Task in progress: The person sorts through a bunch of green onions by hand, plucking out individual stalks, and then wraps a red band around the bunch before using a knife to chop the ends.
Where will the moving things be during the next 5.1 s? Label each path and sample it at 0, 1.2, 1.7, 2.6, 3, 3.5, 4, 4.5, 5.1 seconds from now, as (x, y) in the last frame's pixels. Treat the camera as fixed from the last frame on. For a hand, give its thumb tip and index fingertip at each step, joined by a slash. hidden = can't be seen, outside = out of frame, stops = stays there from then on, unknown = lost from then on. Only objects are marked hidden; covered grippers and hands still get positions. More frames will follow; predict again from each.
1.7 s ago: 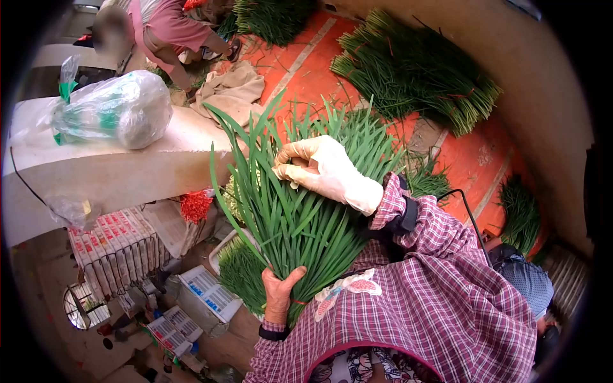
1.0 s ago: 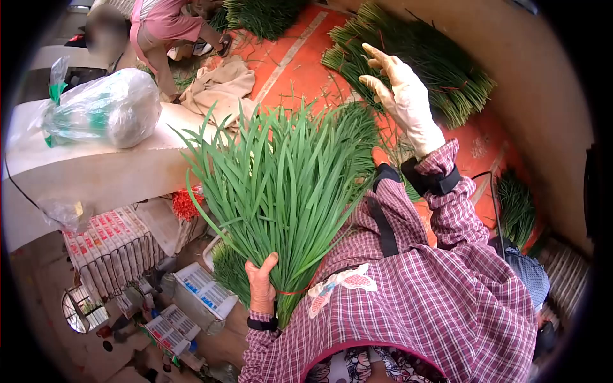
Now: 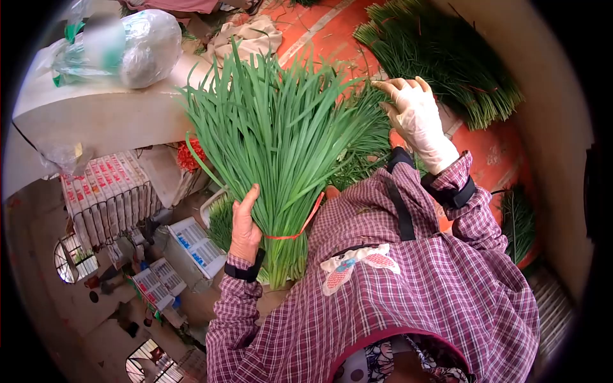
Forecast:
bunch of green onions with red band: (280, 168) (283, 162) (277, 147) (238, 243) (266, 215) (266, 208) (266, 214) stops
left hand: (253, 186)/(255, 177) (253, 145)/(266, 140) (254, 182)/(248, 168) (239, 236)/(228, 223) (265, 206)/(263, 198) (265, 197)/(266, 190) (281, 182)/(253, 182) (278, 181)/(259, 181) (277, 181)/(259, 181)
right hand: (377, 105)/(373, 86) (348, 151)/(310, 107) (285, 171)/(276, 113) (290, 181)/(291, 177) (286, 177)/(281, 169) (284, 180)/(280, 169) (285, 177)/(283, 170) (288, 173)/(284, 167) (286, 168)/(286, 165)

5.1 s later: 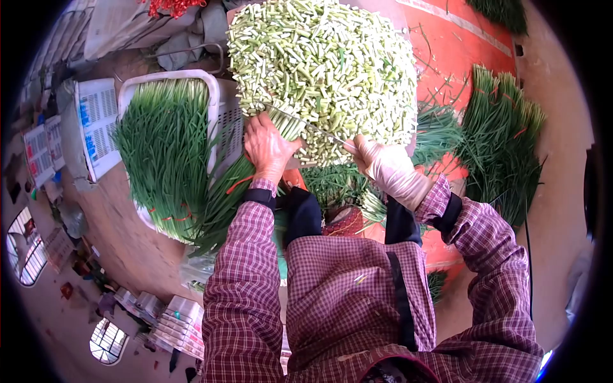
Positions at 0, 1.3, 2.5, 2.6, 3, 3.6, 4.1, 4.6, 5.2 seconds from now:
bunch of green onions with red band: (239, 180) (241, 174) (301, 262) (304, 264) (282, 225) (302, 267) (343, 255) (382, 296) (384, 292)
knife with wooden handle: (318, 130) (316, 130) (361, 349) stops
left hand: (295, 136)/(265, 113) (293, 134)/(266, 113) (134, 254)/(173, 159) (158, 286)/(187, 172) (182, 230)/(204, 168) (215, 258)/(239, 181) (294, 252)/(296, 193) (335, 278)/(339, 212) (348, 275)/(341, 208)
right hand: (352, 151)/(359, 149) (337, 145)/(343, 141) (312, 305)/(284, 194) (304, 304)/(290, 187) (358, 267)/(358, 183) (346, 294)/(350, 285) (324, 285)/(315, 263) (387, 249)/(379, 232) (394, 259)/(386, 232)

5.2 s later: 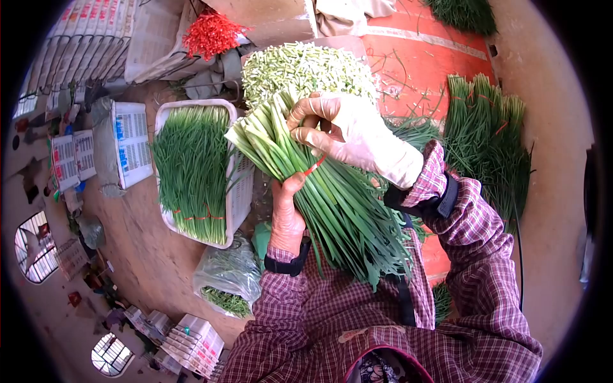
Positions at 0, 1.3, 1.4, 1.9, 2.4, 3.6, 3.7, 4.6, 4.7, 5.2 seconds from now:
bunch of green onions with red band: (324, 187) (321, 205) (322, 204) (325, 208) (328, 208) (343, 220) (345, 222) (334, 206) (333, 199) (344, 185)
left hand: (298, 172)/(300, 150) (285, 187)/(295, 169) (287, 187)/(296, 170) (291, 188)/(295, 169) (299, 185)/(306, 171) (318, 198)/(327, 184) (320, 200)/(328, 185) (321, 192)/(318, 174) (337, 183)/(314, 161) (336, 210)/(308, 149)
right hand: (300, 132)/(296, 123) (342, 142)/(332, 136) (330, 149)/(316, 143) (321, 155)/(313, 149) (321, 155)/(313, 147) (340, 181)/(333, 167) (342, 180)/(335, 167) (374, 128)/(386, 85) (336, 177)/(349, 116) (371, 132)/(337, 126)

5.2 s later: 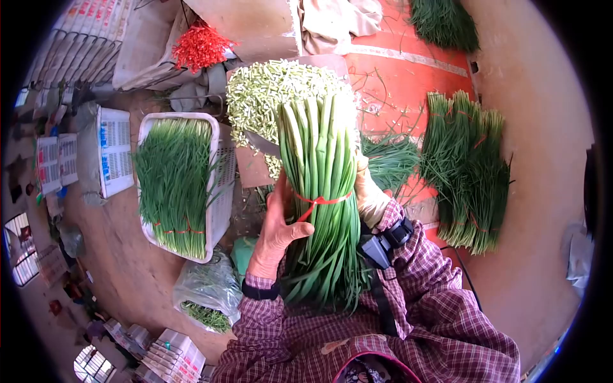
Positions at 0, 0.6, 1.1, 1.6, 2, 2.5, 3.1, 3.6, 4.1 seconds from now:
bunch of green onions with red band: (322, 203) (315, 219) (324, 213) (290, 252) (320, 338) (334, 345) (344, 347) (335, 341) (321, 340)
left hand: (314, 227)/(288, 168) (325, 232)/(310, 196) (335, 226)/(318, 193) (295, 269)/(278, 220) (320, 350)/(312, 311) unknown
right hand: (349, 152)/(316, 146) (350, 121)/(338, 91) (356, 98)/(349, 94) (327, 195)/(330, 178) (354, 272)/(348, 264) (361, 287)/(361, 280) (387, 277)/(391, 264) (379, 285)/(380, 273) (438, 210)/(442, 203)

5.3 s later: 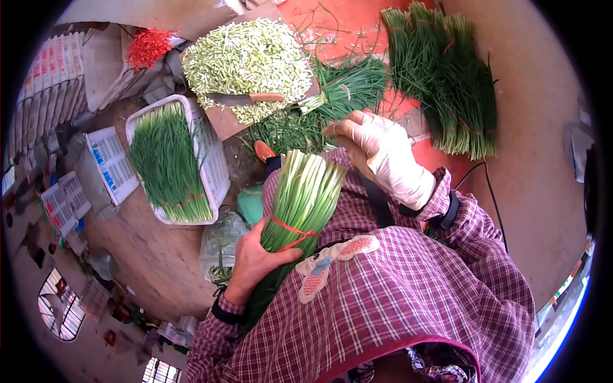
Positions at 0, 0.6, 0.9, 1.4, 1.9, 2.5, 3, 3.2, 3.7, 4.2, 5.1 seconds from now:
bunch of green onions with red band: (289, 235) (299, 243) (301, 241) (303, 238) (303, 238) (284, 227) (251, 120) (176, 135) (105, 176) (98, 208) (146, 203)
left hand: (300, 249)/(283, 216) (318, 255)/(287, 218) (320, 256)/(289, 219) (322, 254)/(292, 217) (320, 252)/(297, 217) (288, 240)/(282, 206) (239, 171)/(180, 139) (164, 187)/(120, 167) (152, 222)/(138, 204) (152, 217)/(151, 216) (161, 206)/(163, 205)
right hand: (340, 141)/(336, 127) (321, 149)/(329, 139) (316, 169)/(320, 159) (322, 122)/(325, 114) (332, 136)/(337, 128) (370, 139)/(371, 128) (283, 184)/(275, 141) (220, 210)/(218, 140) (116, 207)/(102, 169) (97, 198)/(84, 205) (142, 197)/(138, 207)

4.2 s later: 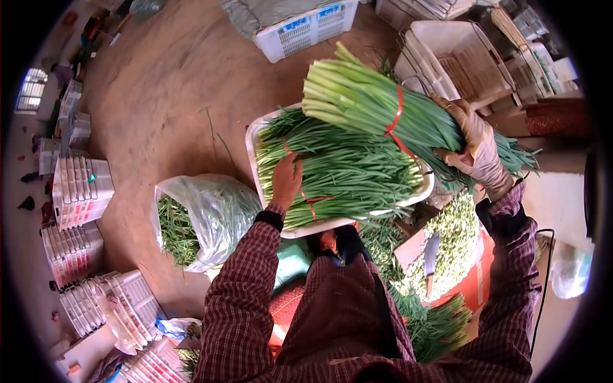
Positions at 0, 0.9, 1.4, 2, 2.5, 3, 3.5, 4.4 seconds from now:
bunch of green onions with red band: (412, 120) (298, 120) (304, 120) (317, 134) (314, 134) (318, 126) (321, 123) (335, 120)
left hand: (301, 159)/(295, 150) (286, 140)/(285, 140) (276, 116)/(274, 112) (282, 116)/(282, 121) (284, 115)/(284, 118) (325, 106)/(324, 100) stops
right hand: (443, 150)/(440, 97) (308, 116)/(286, 100) (305, 121)/(288, 105) (319, 119)/(323, 101) (319, 119)/(327, 108) (334, 107)/(336, 100) (351, 95)/(355, 93) (388, 88)/(386, 85)

